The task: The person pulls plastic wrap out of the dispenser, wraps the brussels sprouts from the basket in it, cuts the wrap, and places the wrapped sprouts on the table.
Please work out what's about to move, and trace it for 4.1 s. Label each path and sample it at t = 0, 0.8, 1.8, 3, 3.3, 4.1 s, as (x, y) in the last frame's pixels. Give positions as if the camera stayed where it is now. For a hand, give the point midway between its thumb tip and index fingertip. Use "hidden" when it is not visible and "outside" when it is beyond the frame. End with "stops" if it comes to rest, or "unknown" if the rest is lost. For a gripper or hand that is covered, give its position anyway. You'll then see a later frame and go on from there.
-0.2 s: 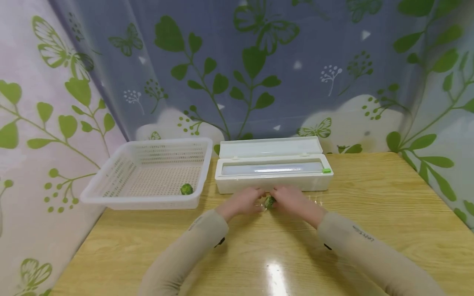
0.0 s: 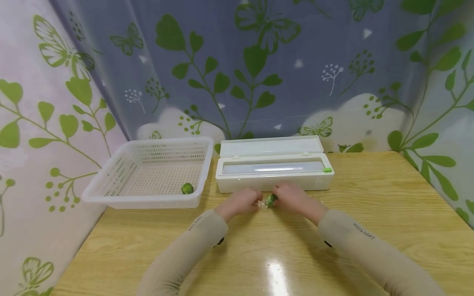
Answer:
left hand: (259, 201) (252, 200) (243, 200) (227, 201) stops
right hand: (273, 199) (300, 196) (310, 202) (319, 195) (319, 195) (325, 182)

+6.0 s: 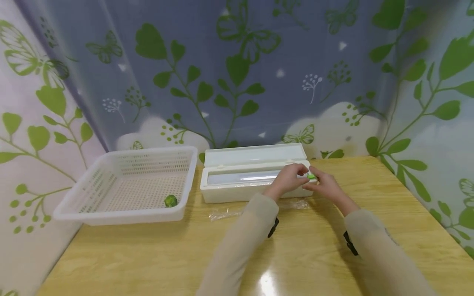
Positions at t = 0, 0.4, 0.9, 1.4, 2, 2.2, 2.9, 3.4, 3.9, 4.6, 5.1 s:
green slide cutter: (312, 177) (312, 177) (313, 179) (311, 177) (310, 178) (309, 177) (309, 177) (307, 178) (294, 179) (280, 179) (263, 181)
left hand: (305, 174) (307, 177) (308, 178) (305, 178) (304, 177) (305, 177) (305, 178) (302, 178) (290, 179) (278, 179) (261, 180)

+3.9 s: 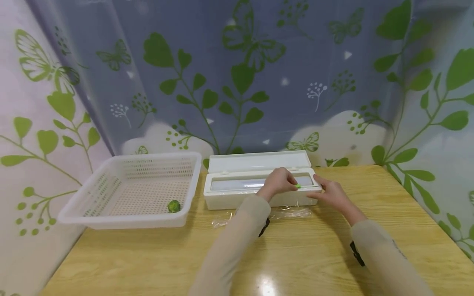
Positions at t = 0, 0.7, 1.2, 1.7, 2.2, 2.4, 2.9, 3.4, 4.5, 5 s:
green slide cutter: (298, 186) (284, 186) (267, 188) (255, 188) (239, 188) (234, 189) (233, 189) (233, 189) (221, 189) (216, 189)
left hand: (294, 186) (282, 186) (265, 187) (254, 187) (237, 188) (233, 189) (233, 189) (230, 188) (221, 188) (215, 190)

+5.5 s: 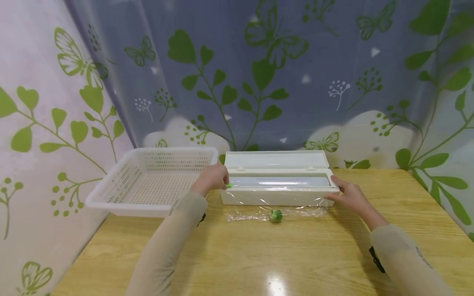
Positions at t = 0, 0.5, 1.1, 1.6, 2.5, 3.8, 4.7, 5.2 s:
left hand: (228, 185) (224, 185) (248, 188) (247, 189) (244, 214) (239, 209) (234, 215) (234, 212)
right hand: (323, 183) (324, 183) (319, 183) (314, 190) (317, 211) (317, 211) (324, 217) (317, 208)

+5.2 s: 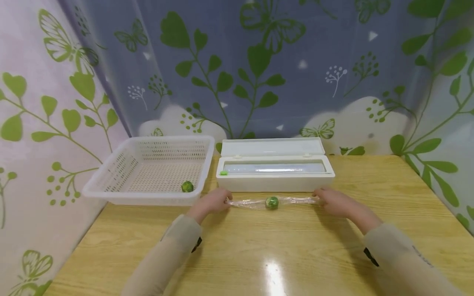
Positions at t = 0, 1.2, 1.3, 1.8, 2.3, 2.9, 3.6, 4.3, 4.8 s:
brussels sprout: (272, 202) (271, 199) (271, 194) (280, 198) (271, 216) (270, 213) (272, 211) (270, 212) (272, 215)
sheet of clear plastic wrap: (273, 202) (261, 197) (263, 191) (280, 198) (271, 222) (269, 216) (270, 206) (273, 207) (274, 209)
left hand: (232, 200) (249, 209) (253, 207) (272, 199) (265, 213) (261, 211) (268, 205) stops
right hand: (312, 195) (267, 198) (268, 194) (277, 195) (275, 214) (276, 213) (267, 212) (272, 208) (273, 210)

